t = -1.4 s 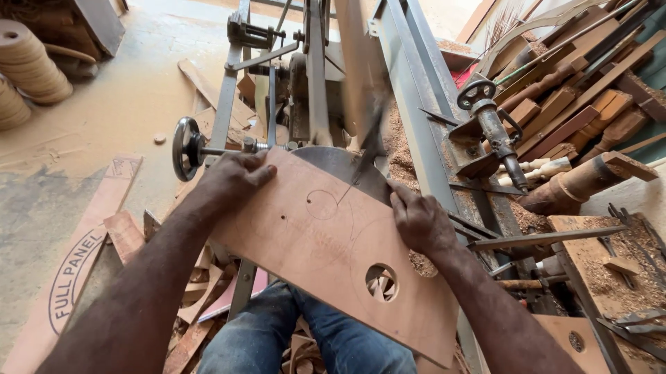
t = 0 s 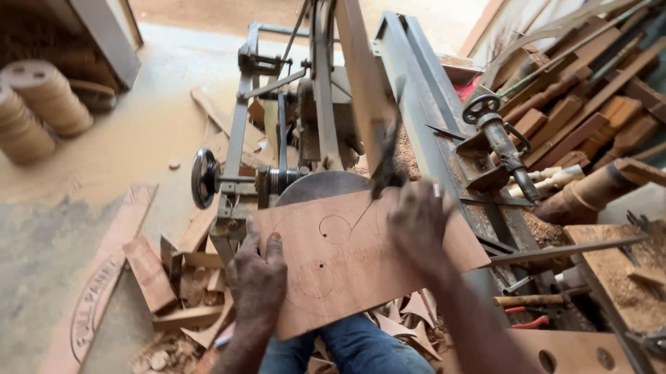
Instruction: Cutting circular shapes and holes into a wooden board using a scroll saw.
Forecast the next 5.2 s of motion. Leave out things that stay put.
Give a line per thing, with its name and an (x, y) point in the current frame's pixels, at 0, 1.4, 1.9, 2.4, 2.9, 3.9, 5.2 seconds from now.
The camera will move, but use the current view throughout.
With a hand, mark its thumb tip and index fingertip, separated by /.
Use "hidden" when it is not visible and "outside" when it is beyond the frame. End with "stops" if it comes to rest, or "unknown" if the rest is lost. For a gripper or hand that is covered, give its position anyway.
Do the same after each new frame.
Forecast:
plywood board with round holes: (359, 255) (356, 239) (352, 224) (347, 221) (345, 213) (326, 209) (291, 198)
left hand: (276, 236)/(250, 221) (313, 229)/(305, 209) (317, 235)/(299, 217) (321, 231)/(321, 208) (321, 232)/(318, 210) (329, 190)/(329, 182) (302, 189)/(294, 174)
right hand: (387, 205)/(392, 190) (375, 205)/(382, 187) (364, 192)/(363, 180) (359, 184)/(355, 166) (371, 244)/(393, 224) (371, 231)/(383, 207) (378, 192)/(387, 192)

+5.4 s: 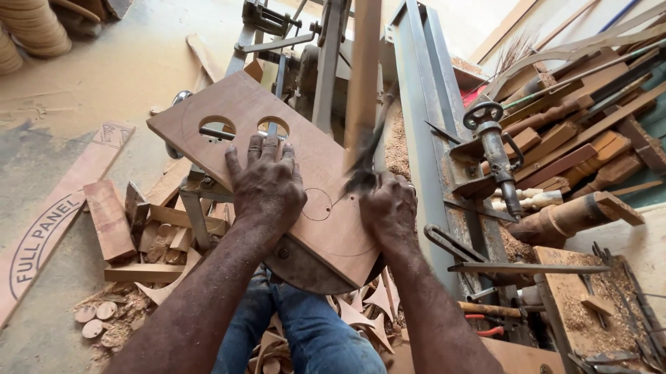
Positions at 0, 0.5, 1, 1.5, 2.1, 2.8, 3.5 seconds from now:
plywood board with round holes: (277, 171) (265, 176) (250, 182) (248, 182) (259, 187) (287, 175) (286, 241)
left hand: (291, 165)/(284, 147) (283, 171)/(273, 150) (278, 183)/(262, 160) (276, 188)/(260, 165) (277, 192)/(255, 166) (240, 231)/(274, 167) (326, 326)/(303, 234)
right hand: (375, 177)/(378, 179) (371, 179)/(373, 179) (352, 172)/(360, 166) (343, 145)/(352, 151) (338, 136)/(343, 144) (370, 256)/(368, 262) (397, 338)/(416, 313)

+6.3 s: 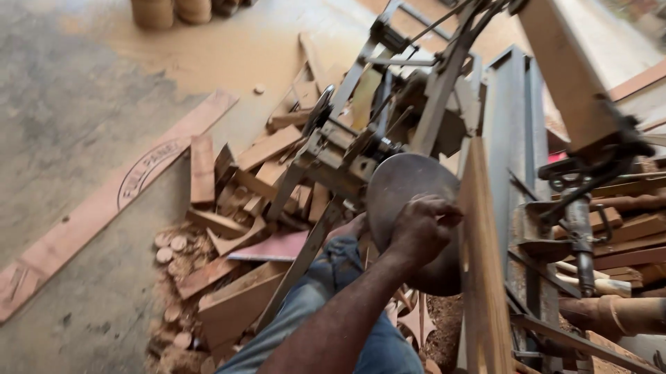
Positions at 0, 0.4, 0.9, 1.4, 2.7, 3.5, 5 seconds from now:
plywood board with round holes: hidden hidden (454, 292) (460, 307) (450, 297) (432, 297) (466, 261)
wooden scroll saw arm with blade clamp: (562, 68) (562, 68) (562, 68) (547, 93) (588, 114) stops
left hand: (452, 218)/(460, 217) (437, 216)/(443, 214) (460, 219)/(463, 191) (465, 233)/(472, 194) (456, 191)/(442, 170) (462, 203)/(429, 175) (435, 177)/(439, 161)

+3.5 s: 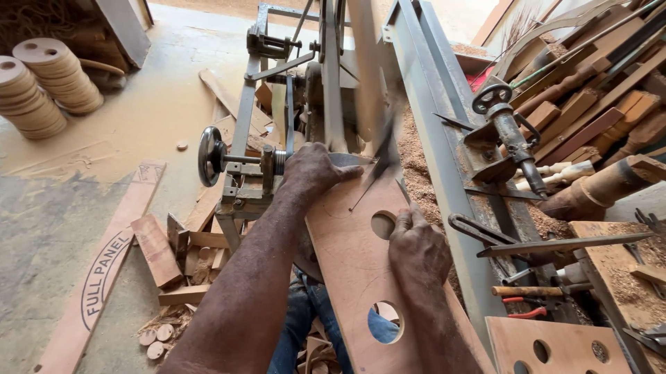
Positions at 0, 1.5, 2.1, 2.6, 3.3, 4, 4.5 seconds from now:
plywood board with round holes: (380, 275) (395, 227) (389, 205) (383, 184) (365, 176) (352, 163) (340, 159)
left hand: (364, 177)/(328, 164) (330, 166)/(330, 147) (319, 165)/(312, 147) (312, 166)/(303, 146) (306, 182)/(289, 153) (327, 197)/(339, 165) (329, 200)/(327, 164)
right hand: (408, 209)/(417, 205) (381, 216)/(396, 196) (377, 200)/(384, 182) (374, 186)/(379, 175) (369, 170)/(361, 152) (364, 161)/(357, 139) (384, 177)/(386, 160)

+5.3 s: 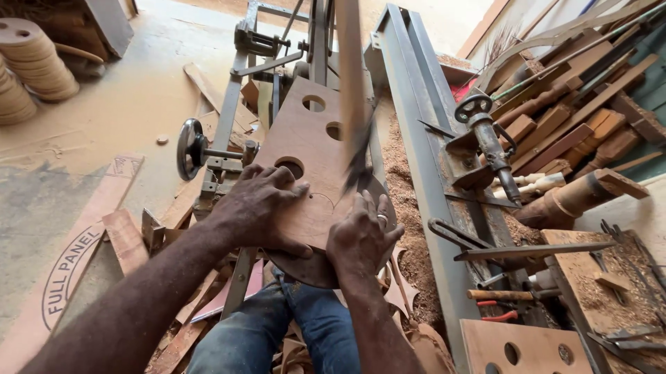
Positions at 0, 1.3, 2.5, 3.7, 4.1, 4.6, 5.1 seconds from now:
plywood board with round holes: (312, 161) (271, 159) (226, 179) (205, 213) (206, 217) (195, 233) (205, 268)
left hand: (305, 267)/(308, 187) (311, 263)/(290, 196) (341, 256)/(281, 213) (327, 189)/(305, 168) (330, 188)/(300, 171) (321, 183)/(288, 164) (311, 184)/(274, 165)
right hand: (354, 209)/(363, 194) (362, 197)/(363, 183) (359, 173)/(357, 168) (336, 226)/(352, 199) (344, 241)/(359, 223) (348, 233)/(360, 214) (352, 225)/(356, 205)

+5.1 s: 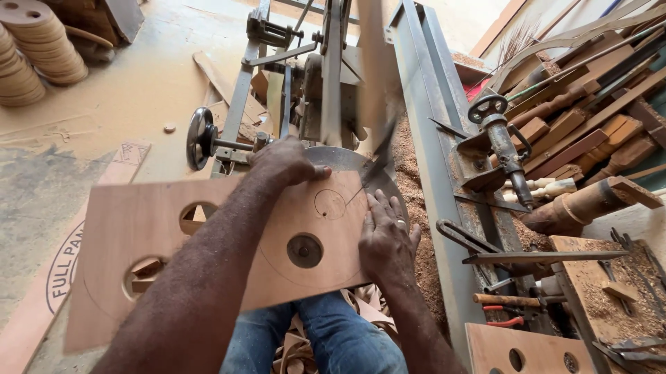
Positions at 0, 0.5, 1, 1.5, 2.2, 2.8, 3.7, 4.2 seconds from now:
plywood board with round holes: (224, 249) (235, 267) (280, 274) (301, 277) (342, 289) (367, 283) (372, 275) (381, 270)
left hand: (329, 171)/(292, 151) (328, 180)/(307, 169) (321, 181)/(322, 173) (315, 183)/(318, 177) (310, 194)/(305, 183) (303, 199)/(288, 188) (353, 169)/(324, 149) (341, 165)/(313, 153)
right hand: (369, 213)/(373, 194) (381, 210)/(388, 195) (378, 199)/(383, 187) (375, 187)/(380, 171) (363, 184)/(354, 157) (360, 158)/(366, 147) (396, 206)/(413, 212) (401, 191)/(406, 214)

